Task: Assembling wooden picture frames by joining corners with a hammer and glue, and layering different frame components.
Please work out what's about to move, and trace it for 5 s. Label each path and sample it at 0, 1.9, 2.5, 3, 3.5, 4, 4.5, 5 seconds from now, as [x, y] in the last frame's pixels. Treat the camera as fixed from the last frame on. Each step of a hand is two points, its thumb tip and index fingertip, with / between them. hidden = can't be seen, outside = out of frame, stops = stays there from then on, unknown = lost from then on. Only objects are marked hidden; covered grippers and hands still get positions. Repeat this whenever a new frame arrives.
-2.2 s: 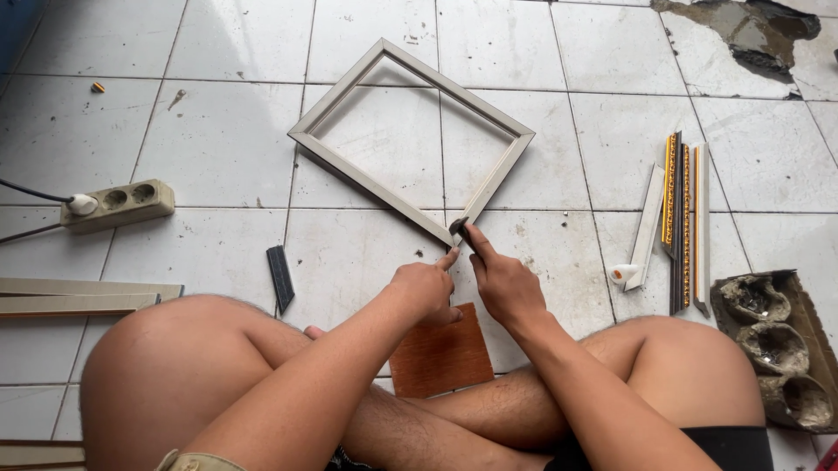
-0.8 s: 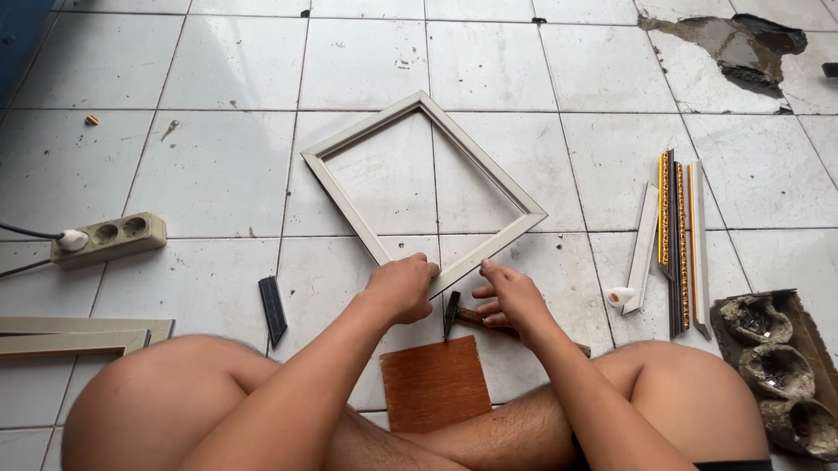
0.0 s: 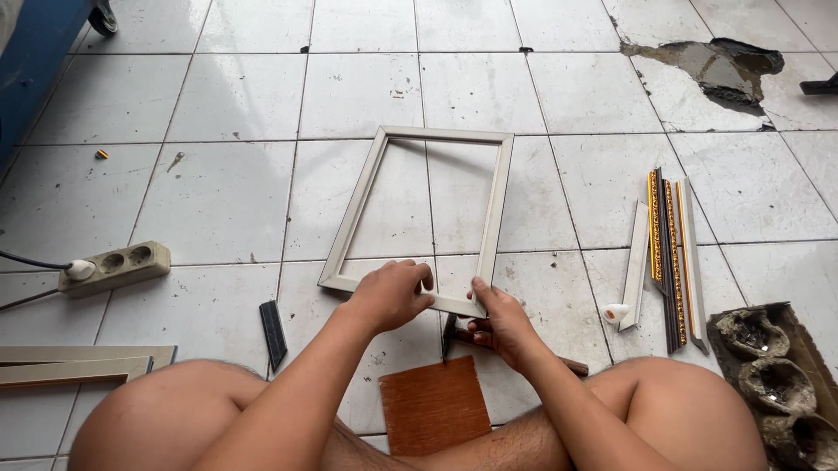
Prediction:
black and gold picture frame with white back: [422, 217] [449, 223] [418, 254] [432, 248] [420, 239] stops
beige gold-trimmed inner frame with gray back: [59, 425] outside [212, 131] [413, 179] [413, 230] [407, 239] [418, 244] [417, 243]
left hand: [428, 296]/[424, 289] outside [181, 254]/[168, 216] [319, 192]/[312, 184] [330, 203]/[346, 192] [349, 232]/[333, 213] [355, 254]/[328, 227] [354, 246]/[343, 255]
right hand: [481, 280]/[469, 300] [491, 264]/[490, 259] [486, 290]/[485, 297] [543, 268]/[507, 276] [522, 257]/[509, 274] [488, 270]/[499, 279] [490, 281]/[493, 291] [490, 273]/[492, 292]

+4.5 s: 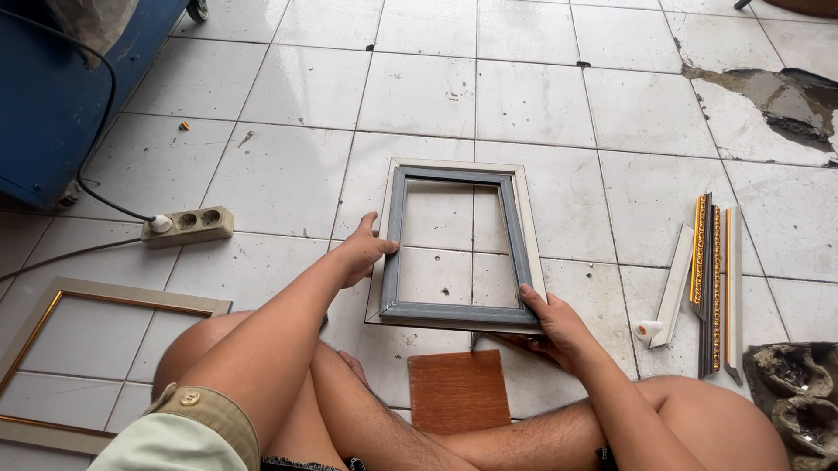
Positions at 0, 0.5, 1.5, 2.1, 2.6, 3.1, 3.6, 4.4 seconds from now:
black and gold picture frame with white back: [456, 242] [453, 242] [460, 239] [482, 185] [503, 117] [469, 193] [500, 204] [473, 256]
beige gold-trimmed inner frame with gray back: [457, 245] [456, 244] [460, 239] [480, 185] [495, 116] [469, 193] [500, 204] [473, 256]
left hand: [395, 246]/[372, 218] [395, 239]/[383, 247] [404, 266]/[392, 266] [452, 224]/[436, 197] [523, 232]/[496, 196] [427, 207]/[430, 222] [428, 212]/[428, 225] [408, 189]/[414, 231]
right hand: [524, 289]/[525, 301] [526, 282]/[524, 302] [525, 283]/[530, 298] [513, 269]/[519, 280] [475, 273]/[502, 229] [580, 265]/[553, 278] [613, 279]/[597, 277] [563, 275]/[555, 272]

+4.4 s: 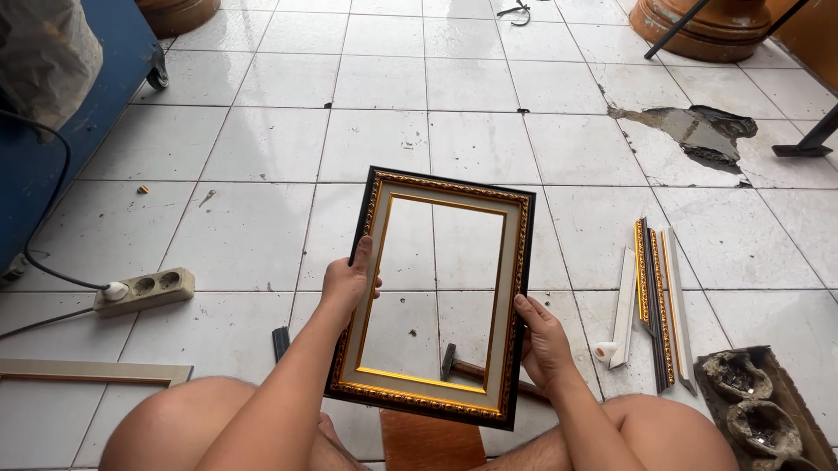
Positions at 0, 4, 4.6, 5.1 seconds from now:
black and gold picture frame with white back: [435, 292] outside outside hidden
beige gold-trimmed inner frame with gray back: [435, 292] outside outside hidden
left hand: [366, 234]/[376, 273] [331, 263]/[333, 265] [424, 355]/[419, 321] [428, 303]/[414, 322]
right hand: [520, 302]/[514, 300] [472, 313]/[479, 316] [474, 366]/[483, 361] [503, 335]/[505, 339]

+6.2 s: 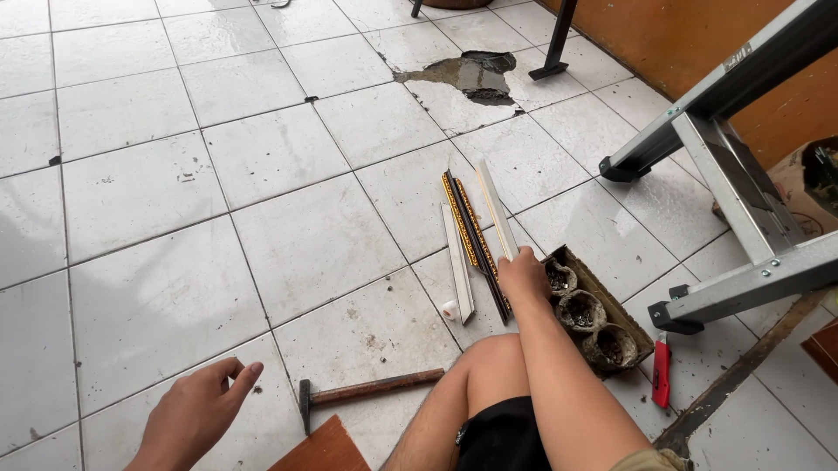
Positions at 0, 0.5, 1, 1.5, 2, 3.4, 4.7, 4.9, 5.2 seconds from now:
long black and gold molding strip: [482, 251] [228, 336] [192, 347] [178, 410] [169, 415] [177, 411] [195, 407] stops
short black and gold molding strip: [461, 221] [461, 221] [461, 221] [461, 221] [461, 221] [289, 287] [284, 290] stops
left hand: [258, 367]/[246, 398] [234, 345]/[246, 351] [209, 352]/[217, 360] [240, 380]/[234, 381] [234, 362]/[233, 406] [264, 386]/[267, 355] [275, 370]/[275, 352] stops
right hand: [504, 261]/[513, 256] [257, 375]/[257, 379] [304, 349]/[300, 340] [291, 368]/[311, 370] [461, 198]/[473, 230] [303, 329]/[318, 307] [294, 336]/[305, 338] stops

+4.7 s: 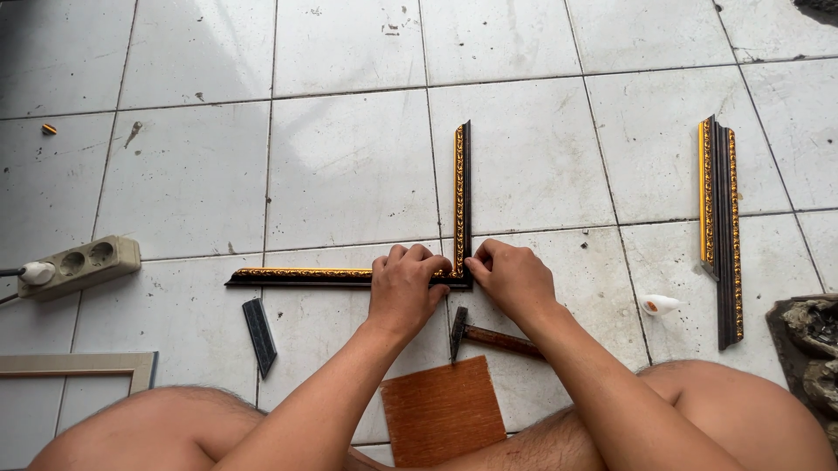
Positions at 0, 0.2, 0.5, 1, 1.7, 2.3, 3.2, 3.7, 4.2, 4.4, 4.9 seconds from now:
right hand: [474, 264]/[481, 269] [474, 263]/[482, 269] [473, 264]/[482, 270] [472, 264]/[480, 270] [471, 271]/[479, 297] [469, 273]/[475, 299] [469, 274]/[475, 299] [466, 296]/[474, 309] [482, 289]/[485, 305] [477, 286]/[481, 306] [464, 284]/[468, 305]

